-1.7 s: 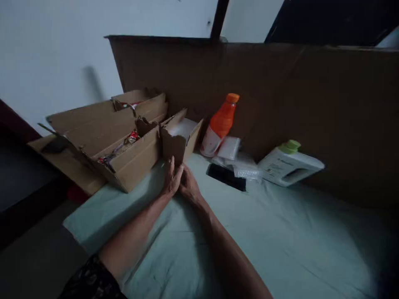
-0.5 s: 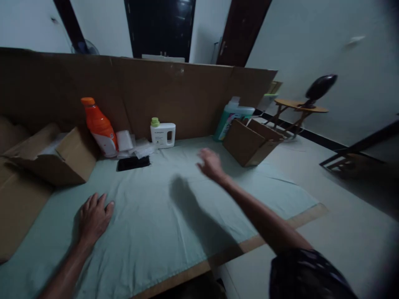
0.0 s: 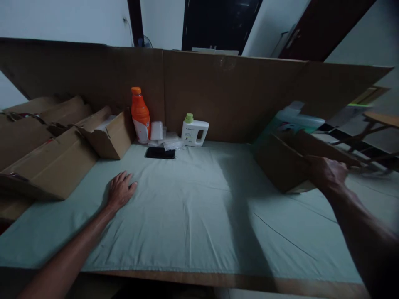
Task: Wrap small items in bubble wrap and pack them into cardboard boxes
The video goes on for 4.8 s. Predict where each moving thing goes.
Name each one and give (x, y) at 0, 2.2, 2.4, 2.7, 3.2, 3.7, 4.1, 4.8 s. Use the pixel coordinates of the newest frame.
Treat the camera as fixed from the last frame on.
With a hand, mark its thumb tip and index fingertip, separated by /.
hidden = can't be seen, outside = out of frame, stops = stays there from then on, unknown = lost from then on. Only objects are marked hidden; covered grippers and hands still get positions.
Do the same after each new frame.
cardboard box with red snack packets: (292, 163) (176, 186) (171, 182) (165, 179) (162, 162) (158, 165) stops
bubble wrap strip: hidden (213, 180) (213, 180) (213, 180) (213, 180) (213, 190) (200, 210) (202, 206)
left hand: (134, 183)/(132, 176) (141, 200)/(142, 190) (137, 200)/(140, 194) (135, 200)/(135, 195) (140, 188)/(135, 174) (127, 188)/(122, 176) (131, 202)/(127, 187) (154, 202)/(151, 186)
right hand: (291, 153)/(294, 166) (227, 181)/(223, 179) (230, 210)/(224, 206) (190, 212)/(191, 199) (200, 188)/(197, 173) (220, 198)/(217, 195) (212, 216)/(211, 212) (198, 214)/(198, 208)

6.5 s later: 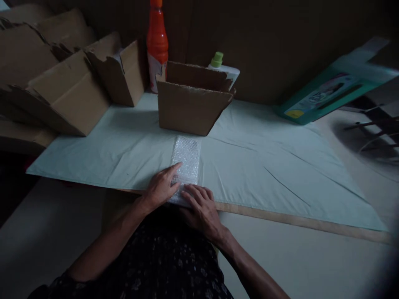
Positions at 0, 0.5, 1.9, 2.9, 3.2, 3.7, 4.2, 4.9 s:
cardboard box with red snack packets: (192, 100) (192, 100) (192, 100) (197, 95) (188, 104) (178, 111) (191, 128) (112, 114)
bubble wrap strip: (185, 168) (186, 163) (185, 162) (222, 153) (265, 99) (228, 114) (207, 123) (125, 97)
left hand: (177, 181)/(180, 162) (172, 180)/(176, 171) (174, 167)/(169, 154) (176, 96)/(182, 86) (165, 122)/(176, 125) (159, 143)/(173, 138) (159, 154)/(151, 138) (116, 153)/(97, 142)
right hand: (184, 205)/(180, 194) (194, 189)/(193, 178) (191, 177)/(190, 169) (232, 157)/(229, 155) (287, 84)/(284, 84) (205, 128)/(203, 130) (207, 148)/(210, 153) (143, 117)/(143, 106)

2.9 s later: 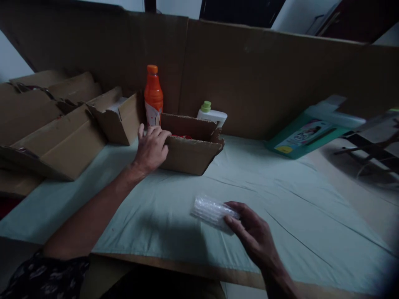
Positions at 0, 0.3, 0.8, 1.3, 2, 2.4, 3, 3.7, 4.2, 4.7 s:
cardboard box with red snack packets: (186, 146) (175, 165) (164, 181) (181, 178) (99, 163) (79, 152) (80, 147) stops
bubble wrap strip: (214, 213) (249, 168) (218, 172) (197, 174) (116, 145) (94, 134) (96, 129) (96, 129) (97, 127) (124, 121)
left hand: (166, 145)/(172, 136) (152, 179)/(164, 181) (143, 206)/(159, 202) (148, 204)/(140, 183) (98, 206)/(79, 193) (102, 194)/(77, 182) (103, 206)/(95, 189) (152, 161)/(157, 158) stops
right hand: (227, 214)/(223, 208) (267, 163)/(264, 153) (196, 176)/(194, 177) (199, 200)/(203, 201) (134, 161)/(135, 150) (118, 175)/(115, 157) (109, 200)/(111, 184) (146, 211)/(140, 209) (90, 113)/(94, 115) unknown

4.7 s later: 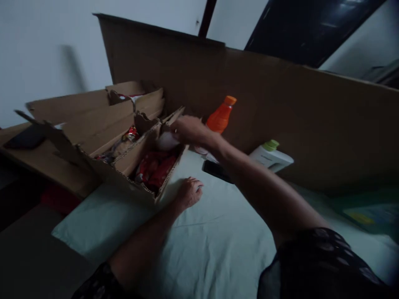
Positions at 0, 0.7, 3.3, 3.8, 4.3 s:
bubble wrap strip: (192, 148) (232, 150) (232, 150) hidden hidden
bubble wrap sheet: (184, 126) (184, 126) (234, 176) (232, 180) (232, 180)

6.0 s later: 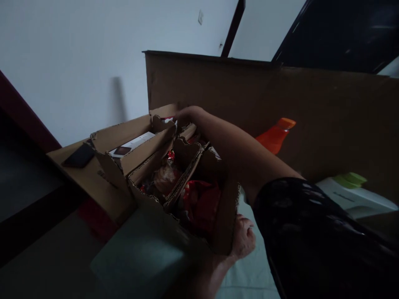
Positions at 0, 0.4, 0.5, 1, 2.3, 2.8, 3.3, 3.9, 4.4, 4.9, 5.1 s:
loosely folded bubble wrap: hidden (176, 124) (186, 107) (295, 167) hidden hidden hidden (288, 182) stops
bubble wrap roll: hidden hidden hidden hidden hidden hidden (160, 129) (342, 195) (314, 195) stops

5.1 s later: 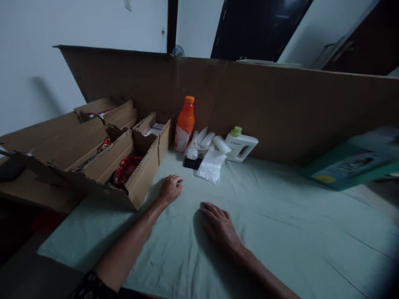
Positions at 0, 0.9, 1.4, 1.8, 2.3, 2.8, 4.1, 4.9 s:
cardboard box with red snack packets: (125, 170) (145, 186) (192, 219) (210, 189) (209, 185) (211, 185) (218, 179) (218, 179)
bubble wrap roll: (221, 145) (221, 145) (221, 145) (221, 145) (221, 145) (221, 145) (228, 229) (196, 258)
left hand: (179, 184)/(185, 183) (131, 204)/(129, 203) (159, 247)/(148, 212) (190, 204)/(177, 184) (185, 203)/(177, 187) (186, 204)/(178, 186) (206, 281)/(194, 246) outside/(197, 282)
right hand: (205, 220)/(199, 210) (211, 220)/(205, 209) (253, 234)/(232, 222) (252, 202)/(232, 201) (232, 157)/(225, 154) (290, 241)/(282, 234) (250, 259)/(240, 244) (246, 298)/(227, 270)

